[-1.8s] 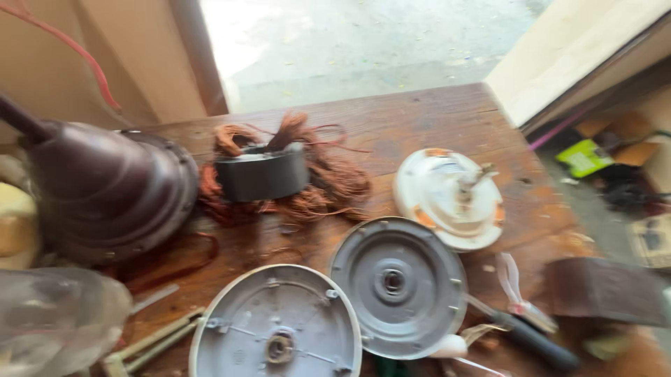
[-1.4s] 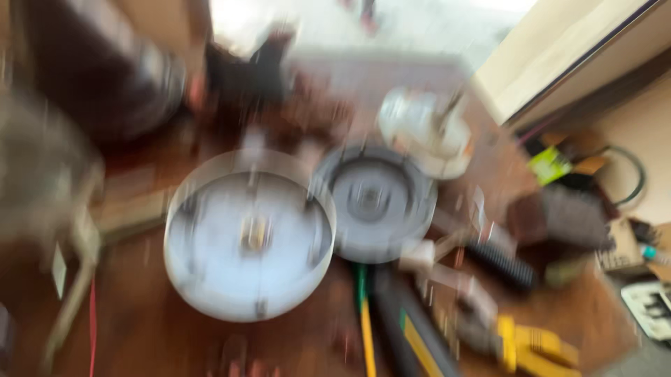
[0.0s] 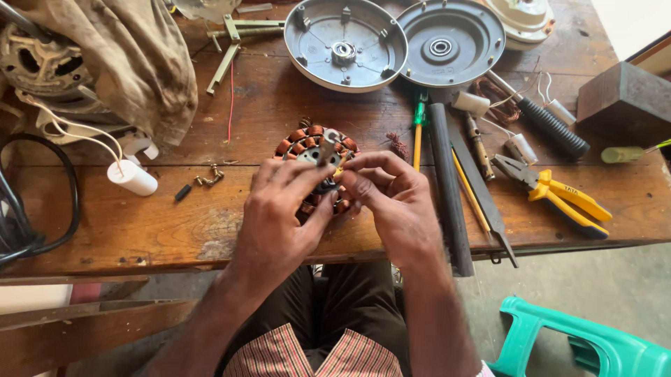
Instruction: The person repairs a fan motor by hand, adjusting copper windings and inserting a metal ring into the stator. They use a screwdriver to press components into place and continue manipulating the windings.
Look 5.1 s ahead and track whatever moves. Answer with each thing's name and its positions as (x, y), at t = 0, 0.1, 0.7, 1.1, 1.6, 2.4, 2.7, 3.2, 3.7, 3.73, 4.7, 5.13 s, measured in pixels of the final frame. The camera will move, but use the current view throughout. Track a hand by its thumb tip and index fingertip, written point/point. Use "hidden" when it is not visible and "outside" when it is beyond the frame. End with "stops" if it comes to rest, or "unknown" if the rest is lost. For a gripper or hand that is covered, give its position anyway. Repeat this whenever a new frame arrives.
left hand: (329, 198)/(326, 173) (329, 194)/(328, 175) (334, 195)/(314, 153) (333, 196)/(319, 158) (328, 208)/(323, 183) (344, 207)/(327, 157) (345, 201)/(328, 156) (341, 200)/(325, 154) (336, 203)/(323, 157) (336, 204)/(325, 157) (337, 201)/(325, 156) (332, 199)/(321, 156)
right hand: (346, 178)/(345, 166) (352, 176)/(350, 163) (339, 174)/(342, 162) (342, 166)/(346, 159) (339, 192)/(336, 181) (338, 189)/(352, 156) (341, 181)/(353, 153) (336, 172)/(355, 152) (335, 178)/(354, 166) (336, 179)/(356, 168) (339, 179)/(348, 166) (345, 182)/(354, 175)

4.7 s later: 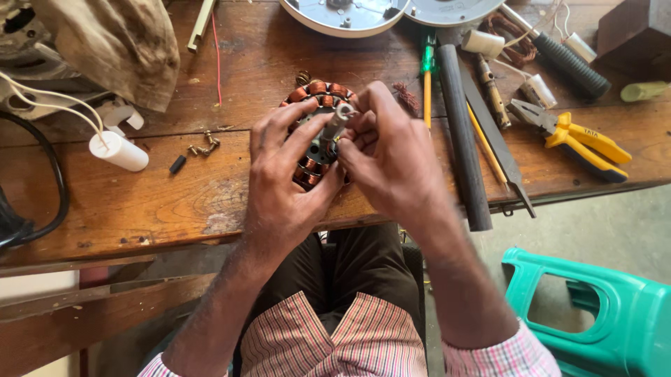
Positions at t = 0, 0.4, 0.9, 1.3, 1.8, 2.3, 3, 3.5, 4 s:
copper-wound fan stator with shaft: (323, 134) (323, 133) (322, 136) (323, 137) (323, 138) (323, 137) (319, 135) (329, 144) (333, 161)
left hand: (344, 164)/(328, 115) (338, 161)/(324, 115) (336, 165)/(324, 118) (338, 160)/(326, 116) (342, 166)/(329, 117) (340, 165)/(329, 115) (335, 164)/(323, 116) (350, 174)/(310, 136) (358, 210)/(322, 132)
right hand: (344, 140)/(353, 124) (352, 142)/(361, 134) (347, 150)/(349, 139) (347, 150)/(355, 138) (345, 151)/(351, 134) (338, 146)/(345, 124) (335, 142)/(346, 116) (350, 167)/(350, 147) (365, 188)/(365, 175)

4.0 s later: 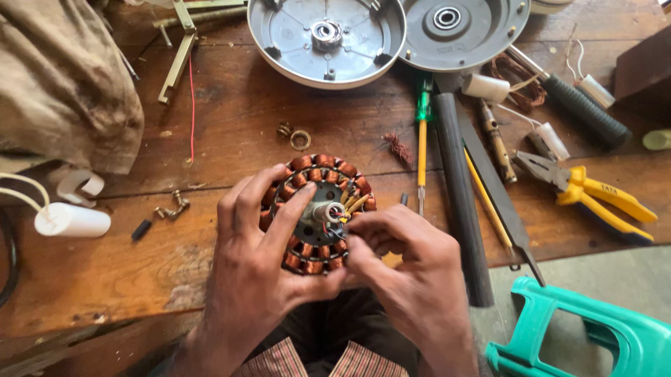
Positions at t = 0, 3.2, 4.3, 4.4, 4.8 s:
copper-wound fan stator with shaft: (320, 215) (290, 275) (327, 197) (323, 206) (315, 218)
small tangle of thin copper wire: (398, 150) (398, 150) (407, 101) (429, 138) (394, 250)
left hand: (346, 269)/(307, 186) (250, 268)/(225, 249) (344, 230)/(321, 202) (343, 238)/(317, 204) (336, 260)/(357, 258)

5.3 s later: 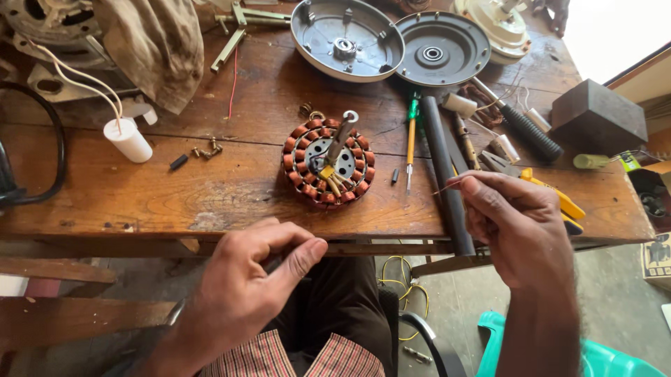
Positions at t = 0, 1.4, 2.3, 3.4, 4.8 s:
small tangle of thin copper wire: (449, 187) (446, 239) hidden hidden (388, 178)
left hand: (320, 245)/(318, 248) (339, 139)/(339, 94) (368, 131)/(364, 113) (348, 181)/(349, 91) (340, 133)/(336, 116)
right hand: (470, 186)/(453, 185) (461, 212)/(466, 209) (394, 178)/(407, 172) (370, 163)/(377, 153) (349, 120)/(349, 111)

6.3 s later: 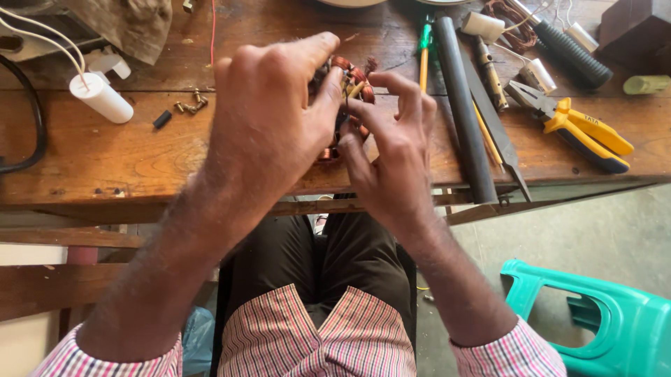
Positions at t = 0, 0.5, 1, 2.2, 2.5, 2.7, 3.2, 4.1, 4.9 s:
large green-handled screwdriver with yellow shaft: (425, 61) (425, 61) (425, 61) (425, 61) (425, 61) (425, 61) (425, 61) (427, 59) (487, 90)
long dark cylindrical rod: (463, 110) (463, 110) (463, 110) (463, 110) (463, 110) (463, 110) (463, 110) (459, 149) (472, 124)
left hand: (343, 67)/(336, 34) (349, 76)/(340, 44) (346, 75)/(336, 45) (346, 87)/(341, 57) (350, 91)/(347, 58) (345, 94)/(342, 60) (347, 91)/(343, 58) (339, 90)/(337, 56) (351, 92)/(343, 63)
right hand: (350, 134)/(348, 106) (326, 140)/(339, 112) (321, 143)/(334, 114) (329, 114)/(342, 78) (334, 112)/(336, 81) (329, 118)/(336, 88) (326, 118)/(334, 88) (423, 86)/(431, 59) (372, 109)/(411, 93)

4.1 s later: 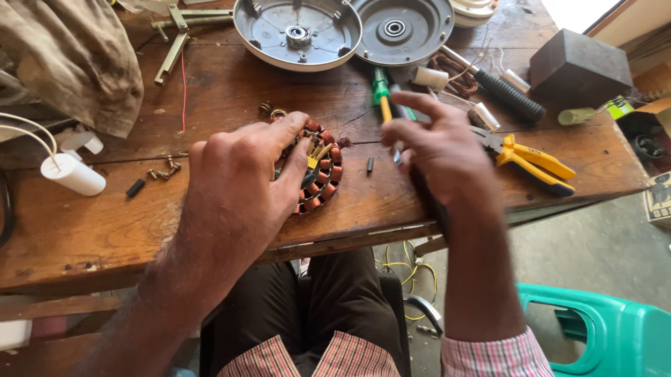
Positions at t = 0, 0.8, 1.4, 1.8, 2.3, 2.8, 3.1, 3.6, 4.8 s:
copper-wound fan stator with shaft: (304, 165) (309, 166) (315, 168) (309, 166) (307, 167) (301, 163) (306, 166) (308, 167) (310, 153)
large green-handled screwdriver with yellow shaft: (386, 110) (438, 144) (415, 93) (427, 126) (422, 151) (399, 129) (434, 129) (372, 119) (369, 125)
long dark cylindrical rod: (425, 188) (427, 175) stops
left hand: (308, 147)/(303, 117) (319, 148)/(309, 122) (326, 144)/(316, 119) (315, 146)/(308, 119) (313, 147)/(308, 118) (318, 144)/(312, 124) (318, 147)/(309, 119) (309, 151)/(304, 120) (314, 147)/(306, 127)
right hand: (387, 131)/(391, 105) (341, 159)/(375, 142) (329, 141)/(359, 116) (331, 157)/(361, 135) (326, 162)/(359, 143) (313, 161)/(340, 135) (339, 153)/(367, 135) (369, 151)/(384, 121) (290, 180)/(299, 178)

